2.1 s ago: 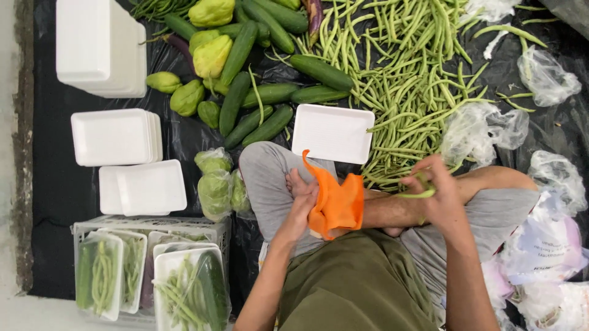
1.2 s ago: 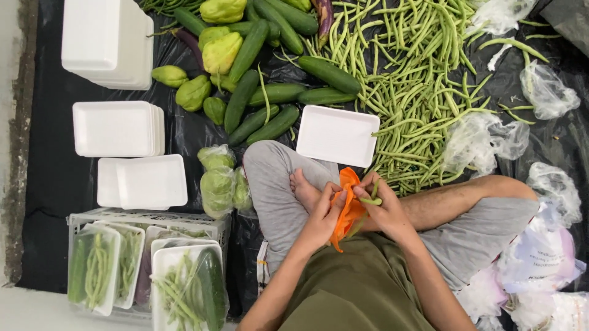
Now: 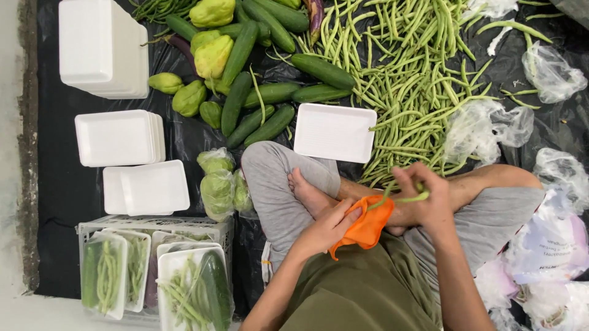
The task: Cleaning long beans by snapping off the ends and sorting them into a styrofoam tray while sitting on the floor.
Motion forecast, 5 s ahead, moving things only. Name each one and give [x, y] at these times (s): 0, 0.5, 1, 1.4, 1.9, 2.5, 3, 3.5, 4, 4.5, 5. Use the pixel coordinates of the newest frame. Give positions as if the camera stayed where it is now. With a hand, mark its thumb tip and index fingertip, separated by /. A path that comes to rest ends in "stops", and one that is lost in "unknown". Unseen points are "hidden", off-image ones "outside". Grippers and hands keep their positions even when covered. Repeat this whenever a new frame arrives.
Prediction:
orange cloth: [364, 223] [342, 223] [348, 234] [352, 228] [347, 224] [347, 224] [355, 229] [339, 192] [350, 220] [354, 224] [352, 218]
thin curved green bean: hidden [358, 151] [329, 153] [329, 153] [320, 145] [328, 137] stops
long green bean: [383, 198] [385, 188] [367, 196] [376, 203] [372, 204] [369, 202] [408, 185] hidden hidden hidden [389, 196]
thick curved green bean: [416, 197] [398, 147] [401, 166] [403, 168] [397, 168] [393, 166] [430, 165] [380, 222] [393, 228] [403, 215] [434, 209]
left hand: [357, 207]/[357, 217] [316, 219]/[331, 221] [358, 241]/[355, 236] [348, 230]/[352, 226] [326, 160]/[336, 156] [336, 163]/[333, 154] [369, 232]/[359, 236] [327, 212]/[334, 200] [353, 219]/[359, 204] [359, 223]/[365, 205] [359, 223]/[368, 204]
right hand: [392, 174]/[398, 180] [383, 135]/[379, 150] [383, 161]/[378, 160] [393, 175]/[388, 177] [386, 178]/[380, 180] [391, 177]/[379, 180] [409, 170]/[403, 171] [359, 204]/[361, 206] [363, 207]/[359, 203] [371, 192]/[376, 194] [406, 175]/[414, 178]

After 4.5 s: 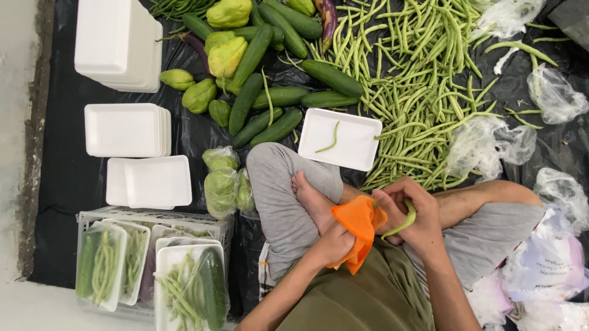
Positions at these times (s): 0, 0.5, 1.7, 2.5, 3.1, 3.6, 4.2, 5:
orange cloth: [357, 228] [356, 221] [358, 225] [336, 217] [348, 229] [361, 226] [321, 202] [365, 218]
long green bean: hidden [394, 199] hidden [401, 199] [397, 200] [394, 201] [383, 206] [394, 207]
thick curved green bean: [407, 219] [438, 214] [406, 230] [453, 224] [392, 237] [459, 211] [444, 225] [415, 224]
left hand: [362, 227]/[369, 210] [363, 227]/[372, 208] [350, 227]/[366, 224] [345, 232]/[355, 225] [340, 227]/[354, 223] [357, 232]/[363, 234] [334, 217]/[344, 213] [360, 217]/[377, 223]
right hand: [376, 195]/[381, 197] [411, 179]/[419, 183] [372, 204]/[372, 205] [416, 197]/[424, 195] [361, 217]/[357, 214] [415, 189]/[424, 186] [404, 193]/[414, 191] [389, 206]/[391, 207]

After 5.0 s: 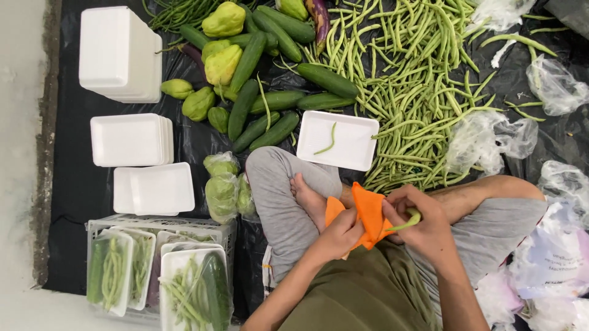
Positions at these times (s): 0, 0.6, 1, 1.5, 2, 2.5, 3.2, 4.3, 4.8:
orange cloth: [363, 217] [360, 226] [360, 231] [347, 220] [340, 228] [354, 231] [330, 206] [337, 225] [343, 217]
long green bean: [388, 205] [396, 205] [369, 204] [389, 229] [349, 205] [382, 210] [371, 213] [400, 211] [386, 210]
thick curved green bean: [410, 221] [433, 200] [388, 199] [423, 191] [355, 194] [428, 190] [394, 231] [460, 212] [374, 234]
left hand: [357, 216]/[375, 222] [353, 230]/[366, 234] [351, 227]/[364, 230] [338, 233]/[344, 216] [350, 236]/[360, 230] [352, 235]/[364, 240] [336, 216]/[347, 209] [340, 213]/[340, 231] [349, 225]/[364, 220]
right hand: [383, 204]/[385, 205] [410, 194]/[409, 192] [373, 215]/[371, 214] [397, 198]/[404, 200] [350, 218]/[354, 210] [389, 200]/[394, 195] [358, 217]/[362, 211] [417, 187]/[431, 197] [359, 209]/[364, 214]

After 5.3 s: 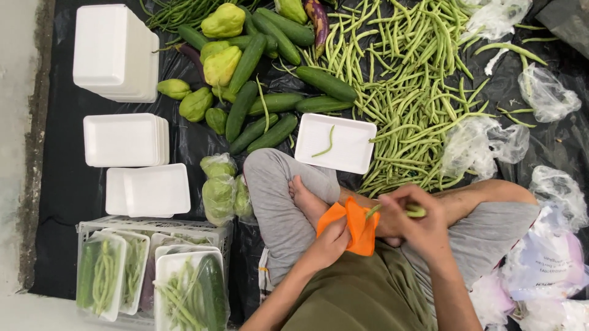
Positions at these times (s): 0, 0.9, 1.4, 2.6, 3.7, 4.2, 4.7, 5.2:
orange cloth: [351, 225] [344, 232] [335, 226] [339, 202] [355, 228] [352, 226] [350, 226] [339, 216]
long green bean: [374, 211] [329, 139] [331, 145] stops
thick curved green bean: [415, 211] [366, 148] [359, 166] [339, 211] hidden [379, 208] [382, 201] hidden
left hand: [349, 222]/[368, 222] [338, 224]/[347, 225] [327, 215]/[336, 211] [306, 181]/[305, 175] [351, 216]/[359, 209] [357, 217]/[363, 214] [356, 214]/[361, 227] [317, 213]/[330, 206]
right hand: [382, 204]/[388, 202] [350, 148]/[352, 154] [367, 178]/[363, 179] [341, 222]/[348, 218] [366, 228]/[358, 207] [386, 217]/[378, 204] [398, 209]/[395, 207] [394, 202]/[406, 206]

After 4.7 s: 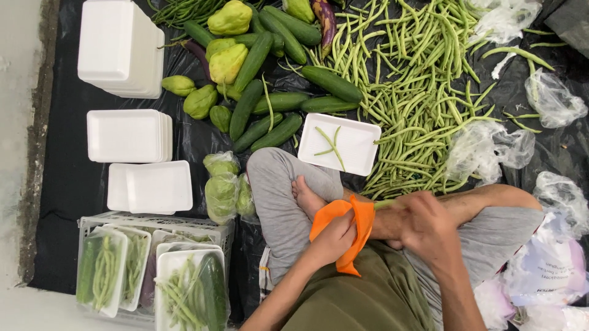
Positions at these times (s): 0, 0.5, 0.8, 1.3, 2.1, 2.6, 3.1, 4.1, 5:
orange cloth: [350, 228] [339, 217] [350, 208] [347, 219] [344, 220] [338, 217] [343, 214] [354, 231] [337, 227]
thick curved green bean: [384, 203] hidden hidden hidden [393, 199] hidden hidden hidden [408, 183]
left hand: [357, 216]/[361, 228] [317, 214]/[330, 206] [347, 213]/[363, 203] [351, 223]/[356, 224] [350, 232]/[354, 233] [341, 217]/[341, 191] [349, 210]/[348, 213] [361, 208]/[358, 228] [323, 204]/[324, 199]
right hand: [399, 211]/[397, 209] [395, 204]/[408, 209] [341, 231]/[354, 226] [377, 230]/[365, 214] [426, 203]/[423, 197] [377, 211]/[386, 215] [354, 216]/[355, 230] [380, 202]/[376, 210] [433, 181]/[440, 203]

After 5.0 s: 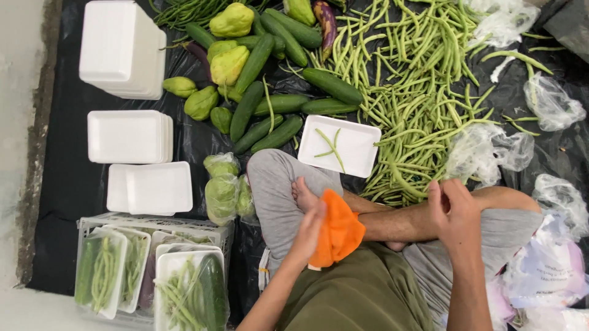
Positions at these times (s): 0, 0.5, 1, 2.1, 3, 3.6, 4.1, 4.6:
orange cloth: [336, 230] [348, 215] [345, 215] [326, 219] [335, 220] [339, 220] [341, 220] [341, 214]
thick curved green bean: [405, 184] [361, 198] [323, 227] [344, 159] stops
handful of green beans: hidden hidden hidden hidden hidden [416, 151] [421, 147] [447, 165]
left hand: [322, 207]/[323, 202] [348, 191]/[323, 189] [318, 196]/[319, 192] [296, 187]/[301, 178] [351, 182]/[344, 184] [351, 178]/[344, 182] [355, 178]/[347, 185] [349, 169]/[343, 179]
right hand: [430, 183]/[438, 204] [337, 226]/[348, 234] [337, 257]/[344, 253] [364, 163]/[373, 153] [417, 169]/[413, 136] [405, 173]/[401, 151] [410, 149]/[412, 149] [443, 162]/[429, 172]

